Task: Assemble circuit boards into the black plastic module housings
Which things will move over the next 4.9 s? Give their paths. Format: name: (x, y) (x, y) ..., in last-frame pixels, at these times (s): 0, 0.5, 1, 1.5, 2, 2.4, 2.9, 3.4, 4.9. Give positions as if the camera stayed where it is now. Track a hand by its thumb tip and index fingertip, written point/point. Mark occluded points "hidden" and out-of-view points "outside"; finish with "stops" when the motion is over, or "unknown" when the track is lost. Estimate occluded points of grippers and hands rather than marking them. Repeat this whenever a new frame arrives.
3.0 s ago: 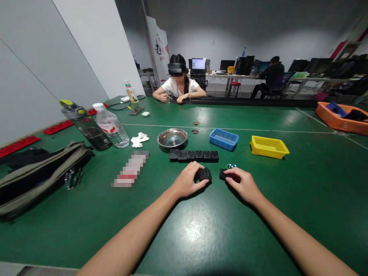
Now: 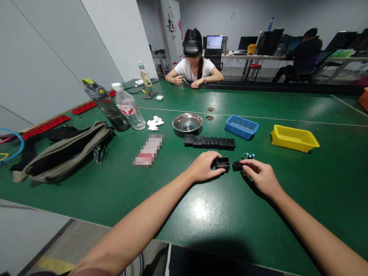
black plastic module housing: (223, 163) (223, 163) (223, 163) (223, 163) (223, 164) (223, 164) (227, 164) (238, 163) (234, 165)
flat black housing lid: (237, 166) (237, 165) (234, 165) (234, 165) (234, 165) (239, 158) (234, 162) (229, 165) hidden
left hand: (224, 170)/(222, 161) (223, 169)/(221, 160) (217, 175)/(217, 153) (218, 166)/(216, 155) (221, 166)/(216, 151) (223, 162)/(218, 152) (224, 161)/(216, 156) (230, 160)/(223, 150) (228, 161)/(229, 151)
right hand: (242, 166)/(239, 164) (242, 166)/(237, 163) (246, 162)/(245, 160) (250, 154)/(254, 147) (234, 167)/(236, 157) (232, 156)/(235, 154) (225, 162)/(224, 149) (232, 158)/(232, 153) (233, 163)/(230, 153)

